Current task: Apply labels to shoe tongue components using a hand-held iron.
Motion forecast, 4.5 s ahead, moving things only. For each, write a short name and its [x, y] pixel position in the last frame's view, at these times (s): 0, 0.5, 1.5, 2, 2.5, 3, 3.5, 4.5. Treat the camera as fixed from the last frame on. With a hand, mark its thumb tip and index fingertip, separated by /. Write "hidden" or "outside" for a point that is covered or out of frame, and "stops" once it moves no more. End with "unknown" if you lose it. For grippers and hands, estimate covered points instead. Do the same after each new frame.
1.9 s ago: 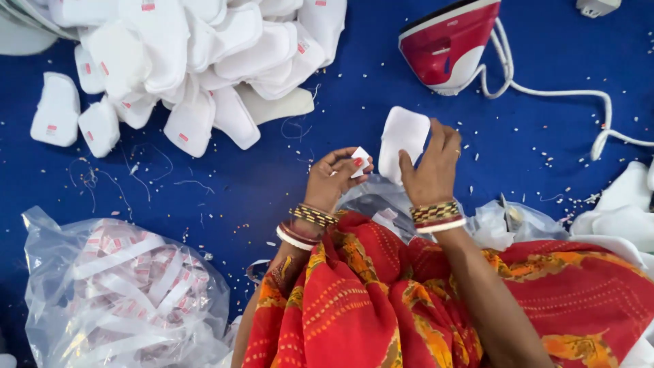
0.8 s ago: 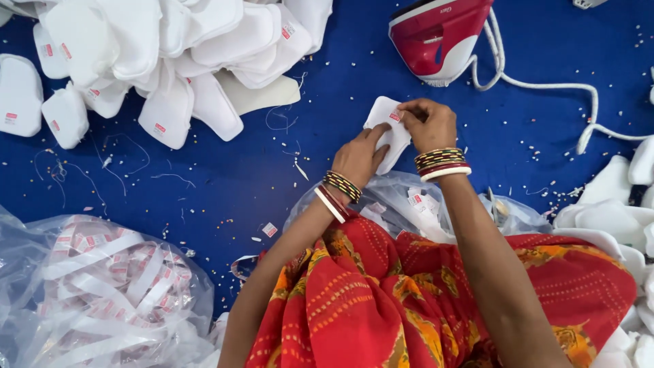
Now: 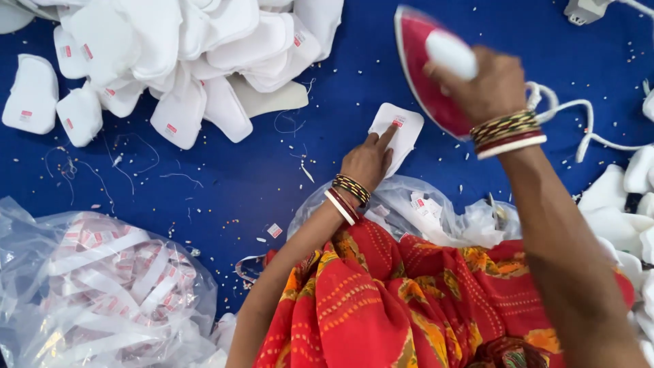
red and white electric iron: [441, 74] [429, 85] [427, 117] [457, 67] [464, 70] stops
white padded shoe tongue: [394, 137] [394, 131] [390, 142] [199, 79] [230, 109] stops
white padded shoe tongue: hidden hidden hidden hidden [570, 231] [395, 131] [383, 127] [378, 135]
bunch of small red and white labels: hidden hidden hidden hidden [230, 176] [335, 170] [342, 176] hidden
small red and white label: [399, 121] hidden hidden [202, 50] [247, 101] stops
small red and white label: hidden hidden hidden hidden hidden [352, 161] [366, 166] [380, 123]
left hand: [390, 151]/[393, 124] [386, 152]/[391, 132] [385, 159]/[361, 154] [171, 108]/[162, 111] [227, 154]/[228, 143] [331, 165]/[351, 137] [341, 167]/[365, 140] [371, 151]/[373, 132]
right hand: [437, 61]/[460, 55] [392, 97]/[427, 86] [400, 116]/[431, 104] [445, 91]/[464, 69] [575, 226]/[583, 214] [404, 174]/[407, 169] [375, 174]/[371, 165] [378, 123]/[382, 118]

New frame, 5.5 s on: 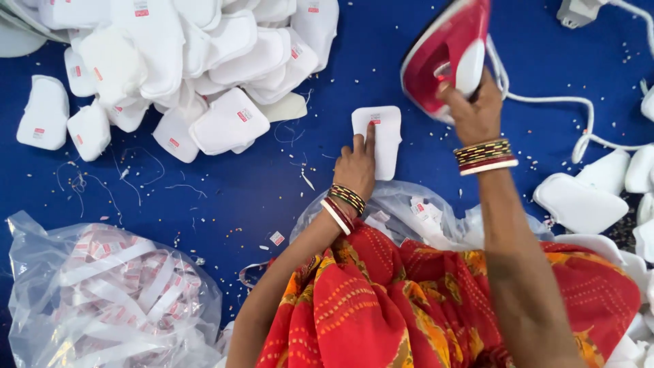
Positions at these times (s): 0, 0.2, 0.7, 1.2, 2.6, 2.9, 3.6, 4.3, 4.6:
red and white electric iron: [448, 56] [427, 98] [416, 93] [391, 101] [440, 54] stops
white padded shoe tongue: [378, 141] [380, 140] [382, 135] [378, 140] [135, 132] stops
white padded shoe tongue: [580, 203] [580, 203] [580, 203] [580, 203] [578, 202] [529, 189] [393, 154] stops
bunch of small red and white labels: hidden hidden hidden hidden [335, 185] [351, 182] [343, 190] [347, 183] [380, 168]
small red and white label: [375, 119] [378, 119] hidden hidden [113, 124] stops
small red and white label: hidden hidden hidden hidden hidden hidden [354, 177] [392, 174] [416, 151]
left hand: [365, 162]/[371, 122] [365, 165]/[371, 123] [369, 153]/[374, 136] [378, 157]/[356, 145] [333, 177]/[344, 161] [357, 175]/[364, 156] [344, 163]/[367, 160] [353, 165]/[367, 161] [392, 166]/[391, 163]
right hand: [444, 83]/[458, 69] [412, 97]/[444, 83] [383, 96]/[415, 90] [364, 105]/[394, 92] [584, 204]/[601, 180] unknown

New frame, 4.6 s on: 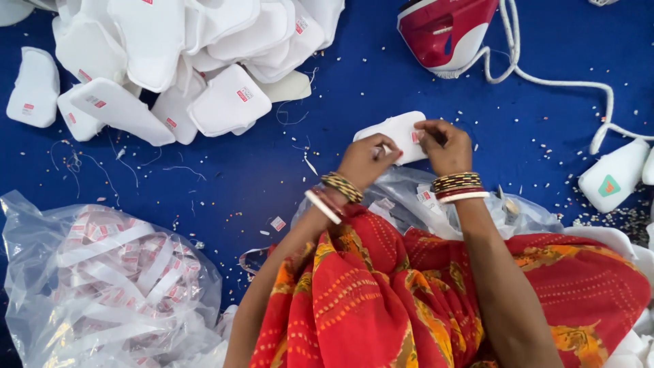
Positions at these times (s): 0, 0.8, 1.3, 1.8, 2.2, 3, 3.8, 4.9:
red and white electric iron: [447, 33] [447, 33] [447, 33] [453, 47] [436, 110] [418, 106] [467, 34] [466, 54]
white padded shoe tongue: [391, 138] [385, 126] [382, 125] [386, 126] [383, 124] [390, 129] [155, 4] [165, 20]
bunch of small red and white labels: [380, 152] hidden hidden hidden hidden hidden hidden [339, 175]
small red and white label: [417, 136] [404, 119] [399, 118] [401, 118] hidden hidden outside outside
left hand: [393, 150]/[392, 147] [394, 142]/[389, 122] [395, 142]/[400, 119] [395, 139]/[399, 117] [394, 140]/[400, 118] [391, 146]/[358, 117] [175, 83]/[168, 73] [344, 157]/[356, 149]
right hand: [419, 134]/[415, 128] [407, 116]/[406, 109] [404, 114]/[407, 104] [448, 39]/[459, 34] [411, 101]/[446, 94] [396, 101]/[423, 99] [461, 61]/[478, 43] [620, 166]/[643, 151]

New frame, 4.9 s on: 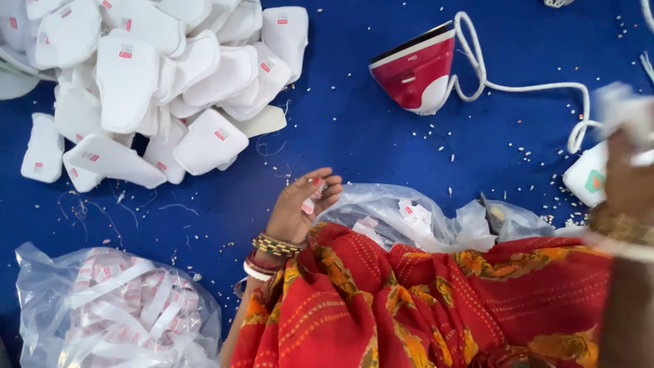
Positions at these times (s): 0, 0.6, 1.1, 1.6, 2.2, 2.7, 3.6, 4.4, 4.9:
red and white electric iron: [416, 72] [416, 72] [416, 72] [416, 72] [418, 85] [410, 103] [410, 143] [421, 34] [423, 41]
white padded shoe tongue: [625, 114] [377, 152] [377, 152] [369, 146] [376, 147] [376, 147] [366, 156] [69, 122] [69, 122]
white shoe tongue with green logo: [590, 174] [590, 174] [590, 174] [590, 174] [590, 174] [590, 174] [590, 174] [590, 174] [601, 164]
bunch of small red and white labels: [312, 198] [328, 198] hidden hidden hidden hidden hidden hidden [326, 186]
small red and white label: hidden [323, 190] [373, 155] [371, 136] [375, 136] [377, 132] hidden hidden [42, 141]
left hand: [313, 181]/[327, 172] [329, 190]/[346, 165] [355, 171]/[362, 171] [380, 169]/[381, 135] [379, 167]/[382, 134] [378, 168]/[380, 142] [377, 171]/[348, 168] [151, 140]/[145, 132] [330, 174]/[337, 163]
right hand: [601, 161]/[621, 143] [356, 185]/[355, 171] [391, 151]/[393, 148] [388, 130]/[391, 127] [401, 90]/[439, 73] [379, 109]/[409, 92] [383, 153]/[416, 136] [409, 67]/[428, 51] [557, 189]/[598, 160]

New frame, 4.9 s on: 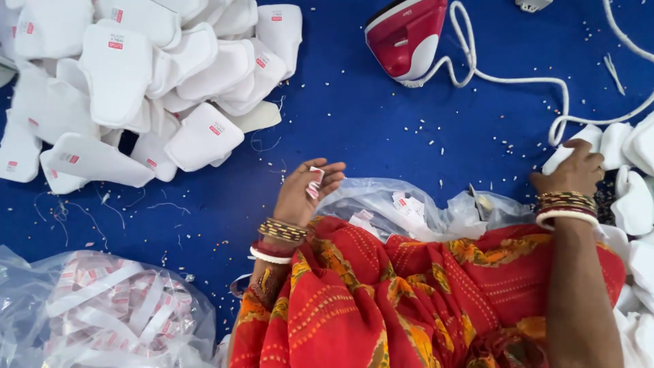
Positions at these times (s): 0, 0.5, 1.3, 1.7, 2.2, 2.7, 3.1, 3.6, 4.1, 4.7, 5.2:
red and white electric iron: [407, 41] [407, 41] [407, 41] [407, 41] [407, 41] [411, 69] [398, 113] [383, 132] [395, 144] [401, 44] [399, 47]
white shoe tongue with green logo: [572, 153] [576, 156] [345, 137] [346, 139] [345, 138] [351, 138] [346, 139] [348, 148] [346, 144] [124, 40] [124, 40]
bunch of small red and white labels: [314, 184] [310, 185] [321, 169] hidden hidden hidden hidden hidden hidden [162, 175] [288, 192]
small red and white label: hidden [313, 173] [333, 150] [369, 131] [361, 129] [364, 130] hidden hidden hidden [100, 22] [100, 22]
left hand: [318, 172]/[324, 161] [311, 174]/[328, 152] [327, 164]/[332, 145] [362, 152]/[363, 135] [360, 151]/[360, 131] [364, 153]/[364, 128] [359, 156]/[354, 135] [353, 163]/[330, 143] [354, 164]/[319, 146] [156, 148]/[148, 137] [288, 183]/[296, 168]
right hand: [533, 179]/[569, 149] [600, 165]/[599, 148] [341, 150]/[346, 146] [377, 129]/[380, 130] [377, 121]/[394, 115] [400, 56]/[416, 55] [371, 112]/[403, 103] [357, 132]/[385, 120] [372, 146]/[400, 134] [395, 76]/[417, 52] unknown

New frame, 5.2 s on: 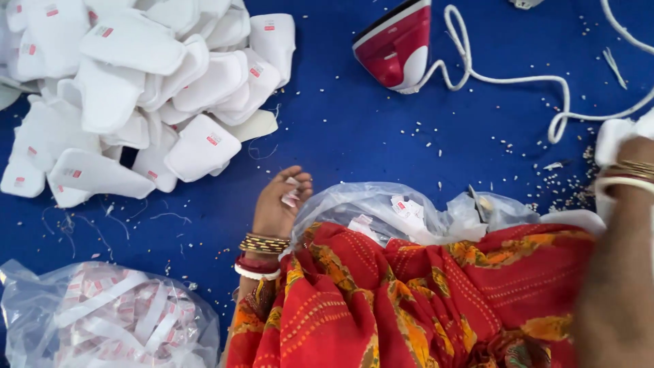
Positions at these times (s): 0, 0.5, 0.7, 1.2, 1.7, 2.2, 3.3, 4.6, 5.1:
red and white electric iron: [395, 49] [395, 49] [395, 49] [395, 49] [395, 49] [395, 49] [382, 128] [396, 55] [407, 53]
white padded shoe tongue: hidden hidden [388, 145] [354, 143] [354, 147] [358, 144] [354, 152] [55, 43] [55, 43]
bunch of small red and white labels: [290, 193] [311, 192] [317, 193] [323, 196] hidden hidden hidden [162, 190] [307, 193]
small red and white label: hidden [313, 182] [319, 184] [341, 152] [358, 127] [358, 126] hidden [43, 24] [43, 24]
left hand: [290, 184]/[298, 170] [311, 185]/[330, 155] [311, 186]/[336, 156] [325, 178]/[342, 157] [362, 180]/[353, 148] [363, 178]/[355, 127] [364, 174]/[348, 153] [154, 160]/[155, 148] [303, 187]/[311, 169]

